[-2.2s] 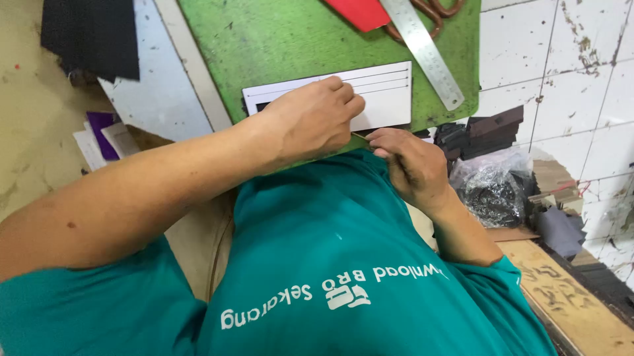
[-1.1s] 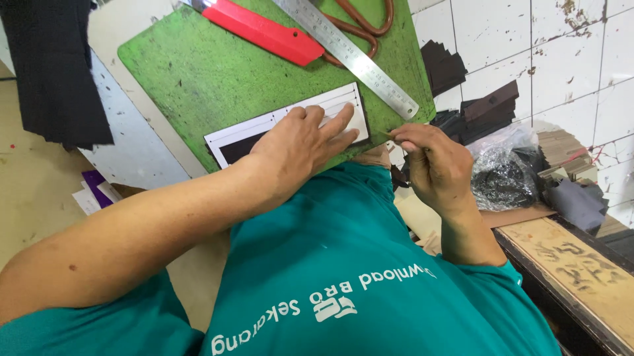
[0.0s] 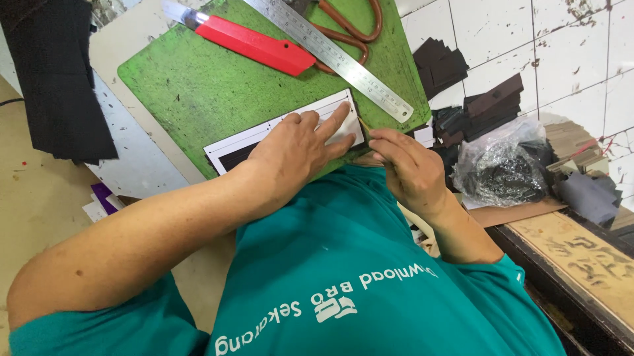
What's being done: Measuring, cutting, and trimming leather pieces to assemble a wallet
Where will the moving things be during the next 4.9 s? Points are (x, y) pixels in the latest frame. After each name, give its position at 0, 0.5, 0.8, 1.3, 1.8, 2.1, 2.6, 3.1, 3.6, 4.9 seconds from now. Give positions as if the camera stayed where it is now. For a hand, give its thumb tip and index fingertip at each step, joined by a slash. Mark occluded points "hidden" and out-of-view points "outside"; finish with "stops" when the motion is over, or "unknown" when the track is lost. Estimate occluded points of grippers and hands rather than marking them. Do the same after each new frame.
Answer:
white card wallet template: (284, 132) (284, 132) (287, 141) (148, 115) (107, 119) (118, 136) (111, 136) stops
thin brass marking stick: (369, 133) (378, 159) (373, 125) (187, 98) (122, 64) (100, 72) (85, 58) stops
dark brown leather wallet panel: (285, 140) (285, 140) (285, 140) (285, 140) (285, 140) (285, 140) (292, 145) (285, 158) (202, 158) (182, 169)
steel ruler: (325, 49) (325, 49) (325, 49) (325, 49) (325, 49) (325, 49) (325, 49) (300, 27) (279, 76) (232, 118)
red utility knife: (247, 43) (247, 43) (247, 43) (247, 43) (247, 43) (247, 43) (231, 37) (395, 83) (364, 156) (313, 199)
left hand: (303, 158)/(349, 139) (311, 165)/(351, 137) (314, 169)/(319, 115) (99, 99)/(95, 76) (39, 113)/(30, 92) (60, 143)/(46, 125) (287, 148)/(265, 118) (282, 151)/(264, 142) (177, 150)/(172, 143) (254, 144)/(222, 109)
right hand: (376, 150)/(370, 143) (384, 173)/(380, 170) (384, 152)/(377, 144) (235, 118)/(210, 107) (180, 65)/(147, 66) (132, 55)/(118, 69) (237, 68)/(235, 19) (373, 105)/(404, 74) (342, 176)/(350, 135) (313, 199)/(298, 173)

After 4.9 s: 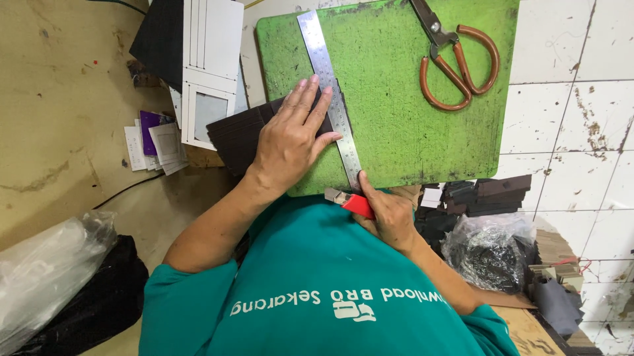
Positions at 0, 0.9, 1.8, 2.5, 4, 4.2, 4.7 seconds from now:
red utility knife: (361, 206) (359, 204) (383, 136) (351, 99) (365, 175) (381, 161) (348, 112)
right hand: (358, 205)/(360, 176) (354, 204)/(356, 173) (384, 170)/(393, 127) (356, 137)/(358, 95) (372, 213)/(365, 178) (384, 197)/(381, 159) (358, 154)/(350, 109)

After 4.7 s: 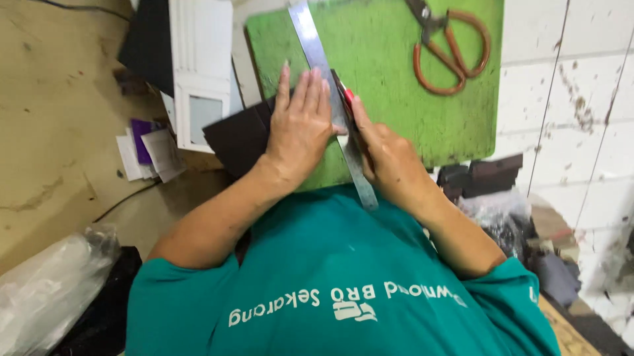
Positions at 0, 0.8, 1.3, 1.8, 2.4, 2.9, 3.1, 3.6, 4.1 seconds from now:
dark brown leather wallet panel: (267, 129) (282, 132) (290, 168) (278, 168) (282, 179) (285, 180) (288, 178) (296, 184) (297, 180)
steel ruler: (333, 105) (384, 72) (392, 64) stops
red utility knife: (351, 101) (415, 144) (418, 138) stops
brown-handled scissors: (435, 26) (435, 26) (435, 26) (393, 177) (374, 198) (373, 195) (372, 193) stops
left hand: (345, 132)/(327, 84) (314, 121)/(295, 95) (311, 147)/(315, 119) (300, 150)/(310, 98) (309, 155)/(320, 111) (308, 161)/(320, 117) (307, 162)/(317, 116) (312, 167)/(325, 127) (310, 167)/(324, 126)
right hand: (361, 144)/(351, 99) (408, 162)/(423, 134) (432, 55)/(450, 14) (397, 202)/(377, 183) (378, 228)/(351, 200) (372, 221)/(354, 193) (368, 220)/(354, 191) (366, 214)/(359, 199) (361, 210)/(357, 200)

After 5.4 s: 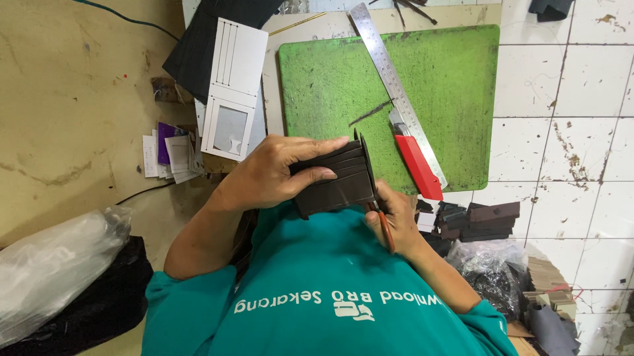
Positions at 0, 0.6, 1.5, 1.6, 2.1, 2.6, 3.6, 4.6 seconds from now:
dark brown leather wallet panel: (319, 180) (318, 179) (309, 182) (299, 168) (297, 121) (297, 120) (307, 113) (307, 113)
red utility knife: (416, 160) (416, 160) (416, 160) (416, 160) (406, 153) (363, 173) (336, 159) (342, 156)
brown-handled scissors: (375, 199) (375, 199) (462, 112) (466, 108) (447, 108) stops
left hand: (330, 173)/(348, 140) (330, 173)/(347, 141) (326, 179)/(337, 151) (316, 158)/(320, 125) (321, 94)/(318, 78) (307, 129)/(278, 84) (319, 122)/(295, 78) (318, 121)/(296, 79)
right hand: (364, 212)/(359, 202) (362, 207)/(355, 198) (431, 128)/(458, 107) (448, 121)/(467, 96) (394, 158)/(418, 131) (363, 194)/(362, 158) (351, 187)/(339, 157) (354, 185)/(348, 157)

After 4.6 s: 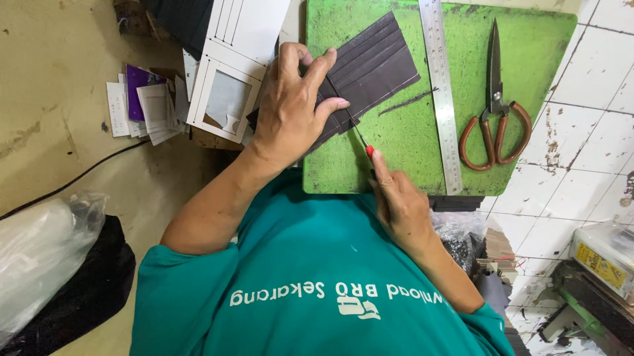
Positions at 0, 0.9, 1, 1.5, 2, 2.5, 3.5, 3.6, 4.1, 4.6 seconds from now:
dark brown leather wallet panel: (335, 93) (335, 93) (331, 96) (351, 121) (360, 147) (347, 148) (327, 120) (328, 118) (329, 112) (329, 112)
red utility knife: (371, 154) (376, 161) (377, 160) (450, 180) (447, 169) (438, 148) (378, 75) (377, 76) (385, 114) (476, 139)
left hand: (347, 106)/(331, 50) (347, 102)/(332, 53) (346, 105)/(330, 56) (364, 159)/(359, 131) (375, 181)/(374, 153) (364, 173)/(363, 144) (341, 129)/(335, 84) (344, 133)/(342, 84) (352, 130)/(340, 79) (349, 132)/(343, 75)
right hand: (374, 183)/(379, 157) (395, 200)/(378, 162) (397, 202)/(382, 159) (402, 175)/(436, 178) (398, 179)/(424, 171) (383, 176)/(407, 160) (352, 123)/(374, 92) (352, 124)/(373, 94) (404, 113)/(405, 114) (449, 142)/(476, 150)

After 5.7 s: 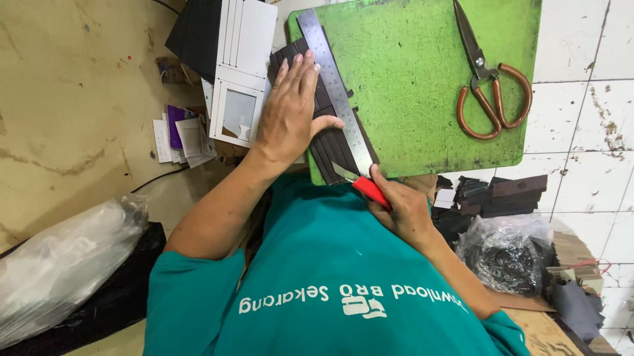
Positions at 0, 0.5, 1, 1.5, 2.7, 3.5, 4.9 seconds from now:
red utility knife: (371, 191) (368, 191) (368, 198) (367, 197) (400, 144) (338, 50) (340, 57)
right hand: (371, 198)/(375, 169) (371, 197)/(374, 169) (369, 202)/(376, 176) (369, 203)/(374, 176) (394, 166)/(407, 127) (353, 87)/(340, 39) (349, 97)/(349, 50)

